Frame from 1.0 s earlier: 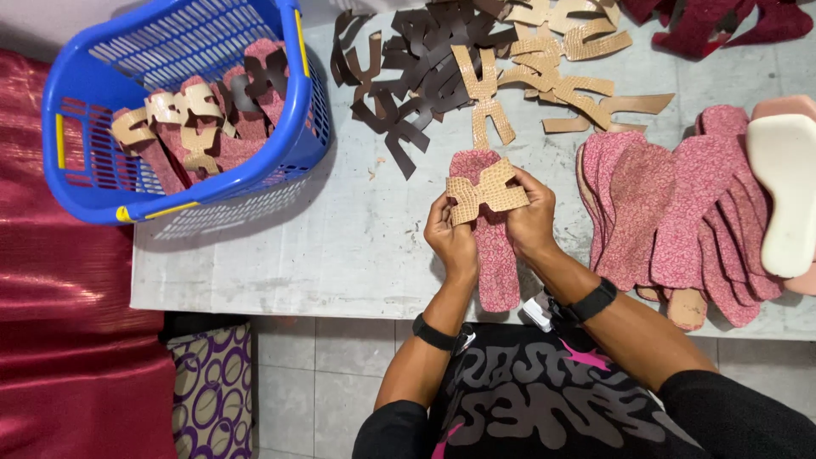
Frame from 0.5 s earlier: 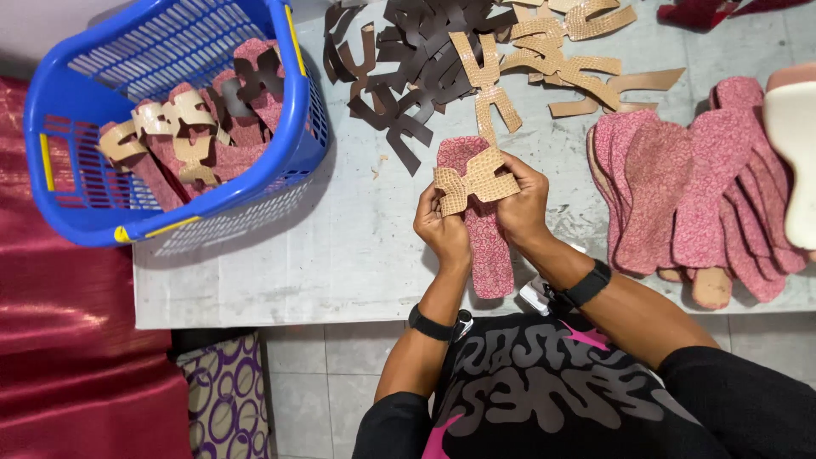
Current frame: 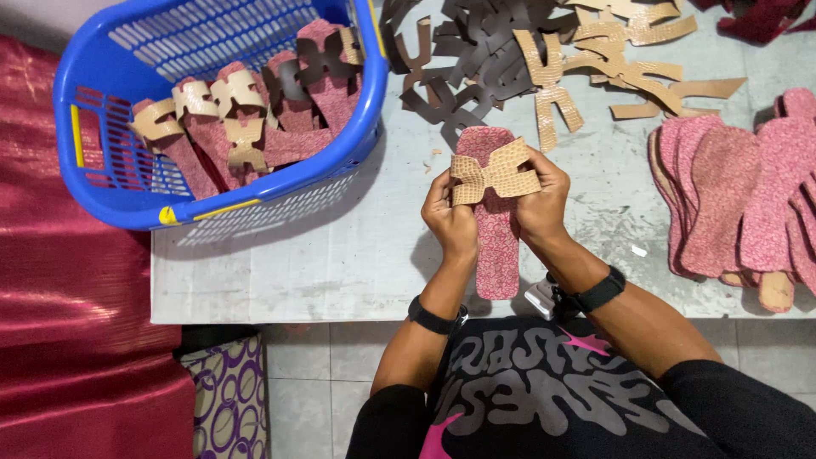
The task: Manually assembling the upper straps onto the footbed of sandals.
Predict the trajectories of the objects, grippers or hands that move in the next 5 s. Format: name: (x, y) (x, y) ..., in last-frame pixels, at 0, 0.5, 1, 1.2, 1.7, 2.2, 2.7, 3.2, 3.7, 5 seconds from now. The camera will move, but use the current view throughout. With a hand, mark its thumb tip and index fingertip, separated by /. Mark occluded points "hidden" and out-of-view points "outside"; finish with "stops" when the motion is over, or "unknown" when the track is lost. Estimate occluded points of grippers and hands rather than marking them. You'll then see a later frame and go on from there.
pink sandal footbed with tan strap: (493, 213) (426, 211) (413, 207) (412, 207) (414, 203) (406, 199) (416, 199) (398, 183) (288, 115) (222, 70)
left hand: (464, 182)/(461, 166) (403, 185)/(394, 167) (391, 173)/(383, 157) (391, 172)/(387, 156) (393, 170)/(385, 153) (384, 173)/(373, 150) (394, 171)/(382, 152) (374, 159)/(359, 136) (255, 99)/(229, 72) (208, 48)/(194, 27)
right hand: (505, 166)/(506, 145) (437, 165)/(433, 150) (426, 163)/(424, 137) (431, 181)/(425, 141) (429, 181)/(427, 142) (416, 171)/(411, 147) (423, 150)/(421, 134) (404, 131)/(398, 117) (263, 50)/(244, 33) outside/(202, 1)

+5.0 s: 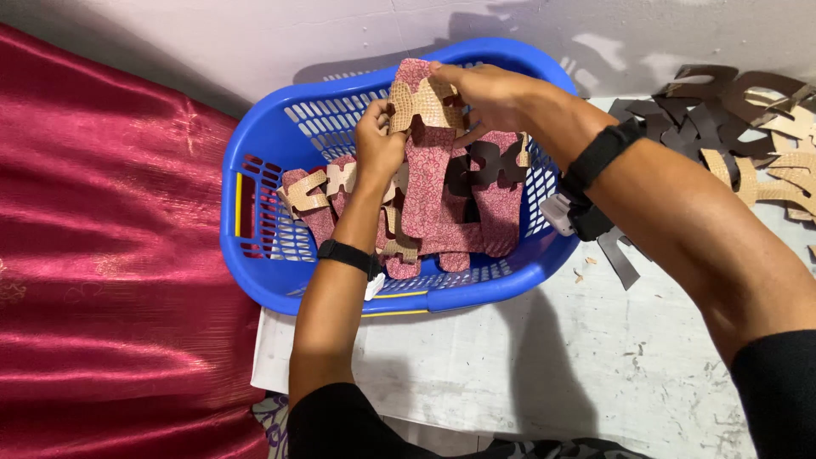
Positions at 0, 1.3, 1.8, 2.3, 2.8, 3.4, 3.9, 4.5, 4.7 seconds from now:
pink sandal footbed with tan strap: (425, 153) (453, 187) (448, 195) (449, 199) (448, 200) (449, 202) (451, 206) (455, 204) (458, 206)
left hand: (408, 125)/(402, 104) (453, 185)/(429, 137) (444, 167)/(425, 150) (447, 179)/(417, 151) (447, 182)/(418, 151) (447, 183)/(424, 156) (446, 189)/(421, 148) (443, 180)/(422, 140) (442, 183)/(426, 142)
right hand: (434, 62)/(432, 88) (446, 125)/(461, 136) (434, 141)/(446, 156) (443, 154)/(457, 168) (451, 147)/(468, 161) (462, 156)/(467, 159) (459, 158)/(463, 150) (450, 154)/(459, 147) (451, 157)/(461, 149)

